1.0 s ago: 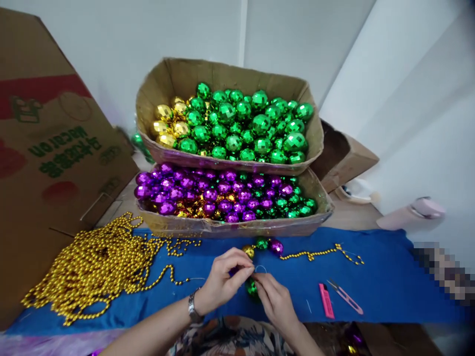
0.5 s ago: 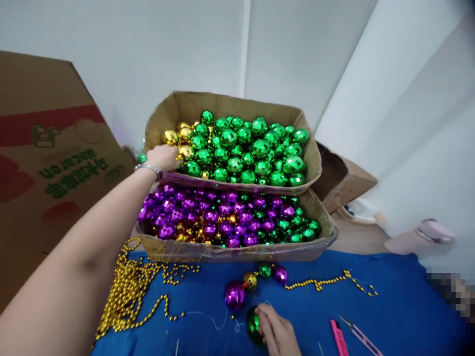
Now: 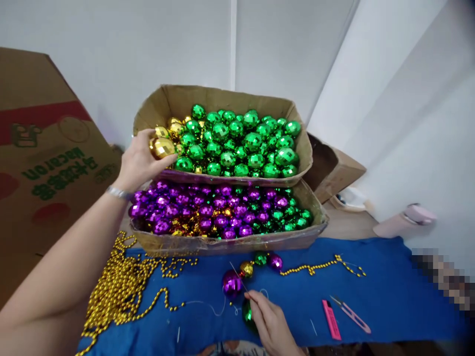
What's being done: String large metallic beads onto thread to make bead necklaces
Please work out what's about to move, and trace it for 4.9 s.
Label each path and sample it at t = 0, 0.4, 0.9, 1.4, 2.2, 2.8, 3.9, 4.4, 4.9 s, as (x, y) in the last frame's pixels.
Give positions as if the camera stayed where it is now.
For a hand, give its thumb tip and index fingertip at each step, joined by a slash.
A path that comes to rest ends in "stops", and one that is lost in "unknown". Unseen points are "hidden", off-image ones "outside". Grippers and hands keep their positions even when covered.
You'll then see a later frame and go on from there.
large gold faceted bead: (163, 148) (203, 252) (205, 263) (206, 267) (234, 301) (233, 302) (263, 293) (282, 301) (307, 337)
long threaded needle: (238, 277) (228, 286) (234, 290) (235, 293) (251, 309) (219, 285) (249, 274) (270, 278) (311, 271)
partly strung multicolor bead necklace: (232, 284) (232, 284) (232, 284) (232, 284) (232, 284) (232, 284) (232, 284) (232, 284) (268, 321)
left hand: (178, 159)/(159, 140) (190, 240)/(201, 237) (193, 251)/(204, 249) (196, 256)/(206, 253) (216, 296)/(218, 271) (199, 268)/(200, 265) (250, 282)/(250, 282) (269, 274)/(268, 272) outside/(294, 314)
right hand: (254, 303)/(245, 296) (250, 316)/(240, 307) (256, 319)/(245, 310) (258, 320)/(247, 312) (255, 319)/(247, 320) (255, 322)/(249, 325) (276, 300)/(271, 302) (279, 293)/(271, 289) (306, 290)/(295, 287)

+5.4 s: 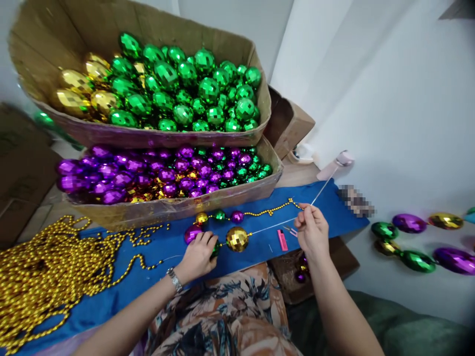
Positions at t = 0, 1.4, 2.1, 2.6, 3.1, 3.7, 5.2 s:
large gold faceted bead: (237, 239) (226, 241) (246, 248) (253, 247) (252, 241) stops
long threaded needle: (321, 190) (344, 194) (337, 208) (340, 211) (340, 208) (238, 227) (200, 238)
partly strung multicolor bead necklace: (195, 235) (206, 243) (199, 263) (199, 255) (200, 247) (208, 254) (209, 245)
left hand: (213, 256)/(220, 238) (211, 251)/(206, 231) (205, 278)/(206, 255) (201, 267)/(209, 250) (201, 261)/(210, 246) (196, 262)/(200, 249) (190, 252)/(193, 252)
right hand: (308, 206)/(302, 206) (337, 199)/(328, 199) (327, 211)/(323, 212) (330, 211)/(326, 214) (332, 209)/(327, 211) (246, 235)/(239, 234) (209, 252)/(213, 235)

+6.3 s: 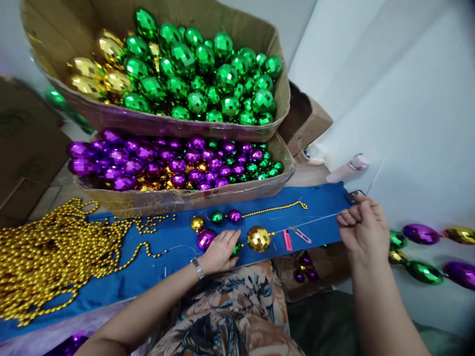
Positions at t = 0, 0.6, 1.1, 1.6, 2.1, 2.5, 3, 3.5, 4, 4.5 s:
large gold faceted bead: (258, 238) (255, 247) (259, 233) (263, 237) (248, 231) (236, 221) stops
long threaded needle: (375, 178) (347, 193) (343, 198) (342, 203) (243, 202) (203, 214) stops
partly strung multicolor bead necklace: (207, 239) (203, 249) (212, 244) (213, 244) (221, 253) (224, 248) (224, 250) (223, 248) (220, 249) (219, 251)
left hand: (236, 257)/(243, 232) (237, 265)/(240, 241) (215, 256)/(218, 235) (207, 252)/(220, 242) (210, 269)/(215, 251) (211, 242)/(206, 237) (218, 238)/(210, 226) (215, 240)/(210, 222) (211, 242)/(211, 224) (210, 246)/(206, 229)
right hand: (361, 197)/(360, 201) (338, 205)/(338, 207) (336, 208)/(336, 208) (337, 211)/(336, 209) (249, 214)/(250, 215) (216, 221)/(214, 225) (217, 222)/(214, 226) (215, 223)/(214, 227) (209, 219)/(213, 226) (210, 224)/(212, 235)

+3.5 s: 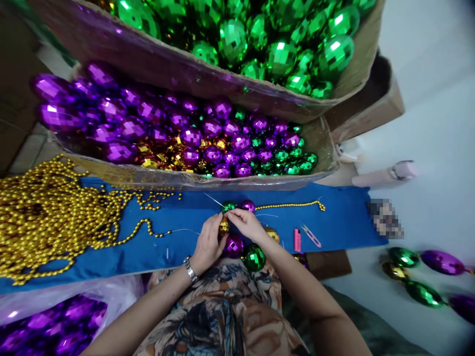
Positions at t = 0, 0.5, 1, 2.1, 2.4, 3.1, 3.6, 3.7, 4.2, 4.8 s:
large gold faceted bead: (271, 236) (271, 236) (271, 236) (271, 236) (255, 235) (282, 241) (300, 246) (293, 244) (255, 225) (250, 237)
long threaded needle: (215, 201) (215, 198) (216, 201) (222, 199) (228, 200) (350, 198) outside outside (474, 206) (383, 203)
partly strung multicolor bead necklace: (234, 245) (231, 246) (228, 248) (221, 251) (222, 249) (236, 223) (232, 228) (231, 227) (209, 222) (217, 234)
left hand: (225, 233)/(223, 215) (220, 235)/(224, 219) (219, 240)/(218, 223) (215, 236)/(213, 222) (213, 229)/(213, 215) (239, 232)/(244, 214) (257, 229)/(267, 221) (255, 229)/(265, 223) (242, 235)/(254, 225) (224, 219)/(220, 212)
right hand: (228, 215)/(224, 216) (222, 211)/(223, 216) (222, 215)/(221, 226) (229, 219)/(228, 227) (248, 214)/(241, 216) unknown

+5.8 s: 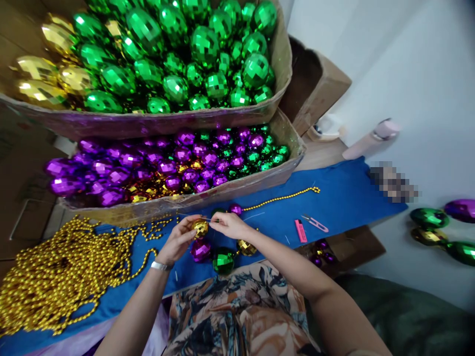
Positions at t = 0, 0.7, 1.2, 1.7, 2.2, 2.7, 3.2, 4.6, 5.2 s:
long threaded needle: (195, 217) (200, 210) (233, 202) (217, 220) (213, 224) (214, 224) (219, 209) hidden (340, 186)
partly strung multicolor bead necklace: (201, 249) (199, 249) (207, 247) (201, 254) (203, 263) (204, 260) (201, 254) (184, 235) (184, 234)
left hand: (197, 230)/(200, 217) (192, 215)/(199, 214) (203, 235)/(200, 224) (204, 232)/(201, 225) (209, 233)/(205, 223) (205, 234)/(205, 223) (202, 228)/(200, 217) (221, 251)/(240, 234) (218, 252)/(233, 238)
right hand: (211, 225)/(211, 225) (218, 217)/(217, 214) (253, 213)/(246, 214) (240, 228)/(233, 230) (235, 230)/(229, 231) (233, 228)/(226, 231) (242, 220)/(234, 220) unknown

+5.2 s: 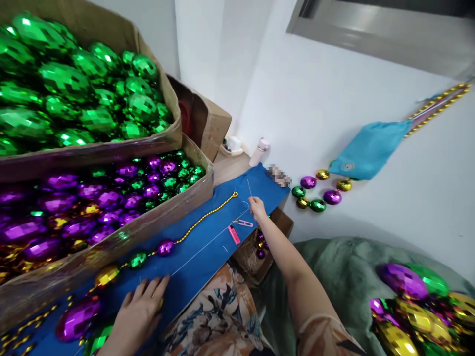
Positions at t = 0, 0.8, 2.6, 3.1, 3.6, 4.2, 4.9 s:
large gold faceted bead: hidden hidden (168, 282) (153, 299) (135, 311) (111, 327) (132, 315)
long threaded needle: (249, 189) hidden hidden hidden (256, 151) (270, 125) (261, 119)
partly strung multicolor bead necklace: (80, 317) (90, 312) (100, 303) (93, 300) (77, 302) (66, 310) (89, 296)
left hand: (149, 311)/(169, 279) (171, 292)/(177, 270) (175, 285)/(175, 266) (160, 300)/(162, 276) (145, 309)/(147, 280) (155, 302)/(158, 289) (162, 333)/(172, 311)

